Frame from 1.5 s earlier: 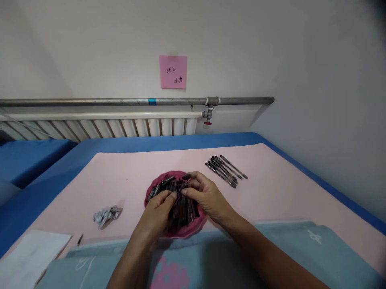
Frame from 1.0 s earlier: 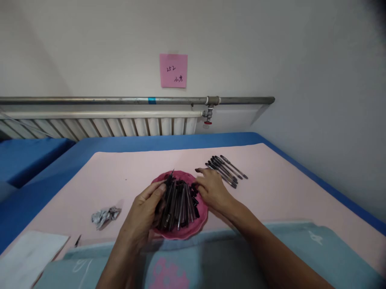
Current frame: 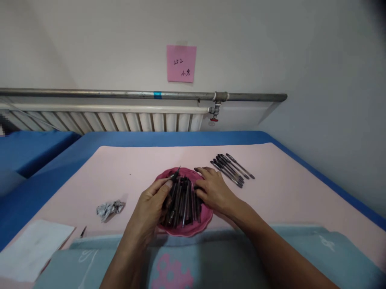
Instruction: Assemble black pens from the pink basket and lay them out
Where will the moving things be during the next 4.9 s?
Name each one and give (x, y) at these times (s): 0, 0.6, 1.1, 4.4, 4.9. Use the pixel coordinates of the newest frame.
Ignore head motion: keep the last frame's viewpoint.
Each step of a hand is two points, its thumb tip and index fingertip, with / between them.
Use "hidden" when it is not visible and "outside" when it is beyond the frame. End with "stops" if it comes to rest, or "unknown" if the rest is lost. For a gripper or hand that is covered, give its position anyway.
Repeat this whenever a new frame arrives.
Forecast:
black gel pen: (169, 184) (170, 184) (169, 183) (175, 186) (185, 186)
left hand: (174, 179)/(176, 182) (173, 179)/(177, 182) (173, 180)/(178, 181) (177, 183)/(182, 183) (184, 188)/(191, 187)
right hand: (197, 189)/(194, 187) (195, 187)/(193, 187) (195, 187)/(193, 187) (197, 177)/(193, 176) (199, 170)/(200, 169)

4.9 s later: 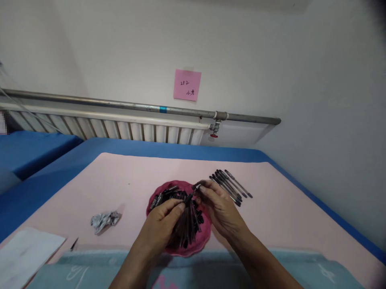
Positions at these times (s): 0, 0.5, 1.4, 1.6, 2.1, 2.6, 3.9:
black gel pen: (186, 201) (185, 202) (187, 201) (186, 201) (185, 203) (184, 201) (211, 202)
left hand: (184, 203)/(191, 202) (185, 204)/(191, 204) (186, 203)/(192, 198) (186, 204)/(192, 199) (185, 204)/(192, 201) (183, 204)/(189, 202) (150, 192)/(154, 186)
right hand: (200, 186)/(200, 185) (195, 193)/(194, 194) (195, 191)/(195, 191) (195, 191)/(195, 191) (194, 193)/(194, 194) (192, 195)/(192, 195) (207, 202)/(208, 202)

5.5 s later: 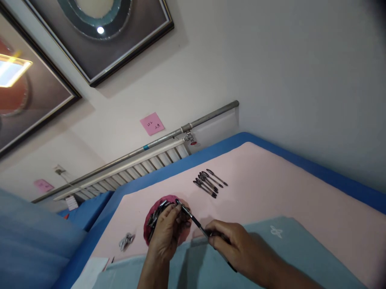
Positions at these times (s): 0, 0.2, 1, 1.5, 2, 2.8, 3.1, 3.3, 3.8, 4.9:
black gel pen: (200, 227) (205, 234) (214, 177) stops
pen with clear barrel: hidden hidden hidden hidden (153, 200) (170, 189) (168, 191) (164, 194) (155, 214) (155, 216)
left hand: (181, 204)/(181, 205) (188, 212)/(189, 216) unknown
right hand: (214, 236)/(208, 243) (207, 237)/(203, 239) (216, 177)/(219, 182) (214, 175)/(212, 174) (178, 196)/(176, 198) (167, 188)/(171, 192) (166, 190)/(168, 194) (162, 195)/(162, 199) (157, 219)/(157, 224) (158, 220)/(159, 224)

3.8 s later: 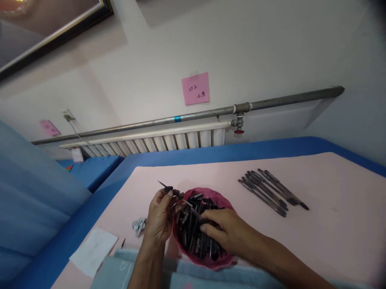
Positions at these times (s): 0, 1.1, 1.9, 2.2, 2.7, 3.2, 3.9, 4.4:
pen with clear barrel: (200, 216) (200, 218) (199, 200) (200, 202) (195, 201) (188, 197) stops
left hand: (175, 190)/(171, 190) (178, 191)/(175, 192) (203, 209)/(203, 203) (205, 211)/(204, 205) (202, 207)/(199, 202) (194, 199)/(192, 197) stops
right hand: (204, 226)/(204, 232) (205, 226)/(207, 234) (229, 208)/(226, 210) (227, 213)/(221, 212) (227, 207)/(223, 208) (212, 212)/(208, 212) stops

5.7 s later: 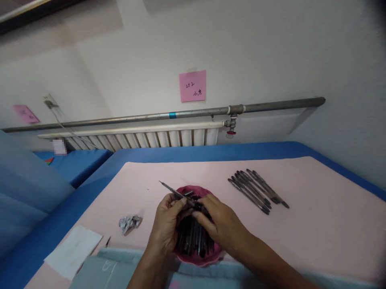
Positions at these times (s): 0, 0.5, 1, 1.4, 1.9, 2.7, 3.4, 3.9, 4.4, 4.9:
pen with clear barrel: (180, 196) (181, 195) (188, 197) (188, 198) (213, 187) (211, 186) (188, 209) (188, 209) (194, 198) (211, 185)
black pen grip tip: hidden hidden hidden hidden hidden hidden (171, 193) (176, 196) (187, 185) (208, 171)
left hand: (187, 197)/(183, 197) (190, 199)/(185, 198) (195, 205)/(193, 199) (195, 208)/(193, 201) (168, 192)/(167, 190) (180, 202)/(185, 200) (170, 190)/(169, 184) (177, 194)/(175, 190) (177, 192)/(179, 188) (170, 197)/(173, 193)
right hand: (197, 211)/(197, 210) (199, 211)/(198, 214) (199, 216)/(192, 209) (196, 221)/(194, 214) (210, 195)/(208, 195) (209, 195)/(206, 195) (198, 221)/(189, 220) (195, 223)/(188, 224) (198, 210)/(192, 208) (208, 195)/(204, 192)

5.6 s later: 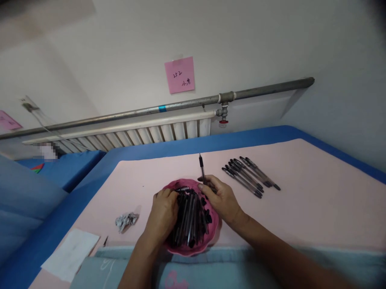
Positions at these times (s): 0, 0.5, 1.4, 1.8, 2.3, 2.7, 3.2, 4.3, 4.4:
pen with clear barrel: (203, 175) (203, 174) (202, 174) (201, 175) (200, 176) (200, 176) (191, 188) (186, 194) (185, 194)
black pen grip tip: (201, 161) (201, 162) (199, 162) (198, 163) (196, 163) (196, 164) (183, 177) (174, 191) (172, 192)
left hand: (175, 199)/(181, 198) (193, 210)/(196, 203) (168, 209)/(174, 207) (171, 208)/(181, 206) (178, 195)/(183, 193) (180, 193)/(182, 194) (166, 185)/(167, 184) (164, 191)/(165, 189) (165, 192)/(167, 191)
right hand: (201, 184)/(198, 182) (201, 185)/(198, 182) (200, 185)/(198, 182) (199, 186)/(197, 183) (199, 186)/(196, 184) (199, 187)/(195, 184) (195, 195)/(188, 189) (195, 197)/(191, 195) (195, 198)/(191, 194)

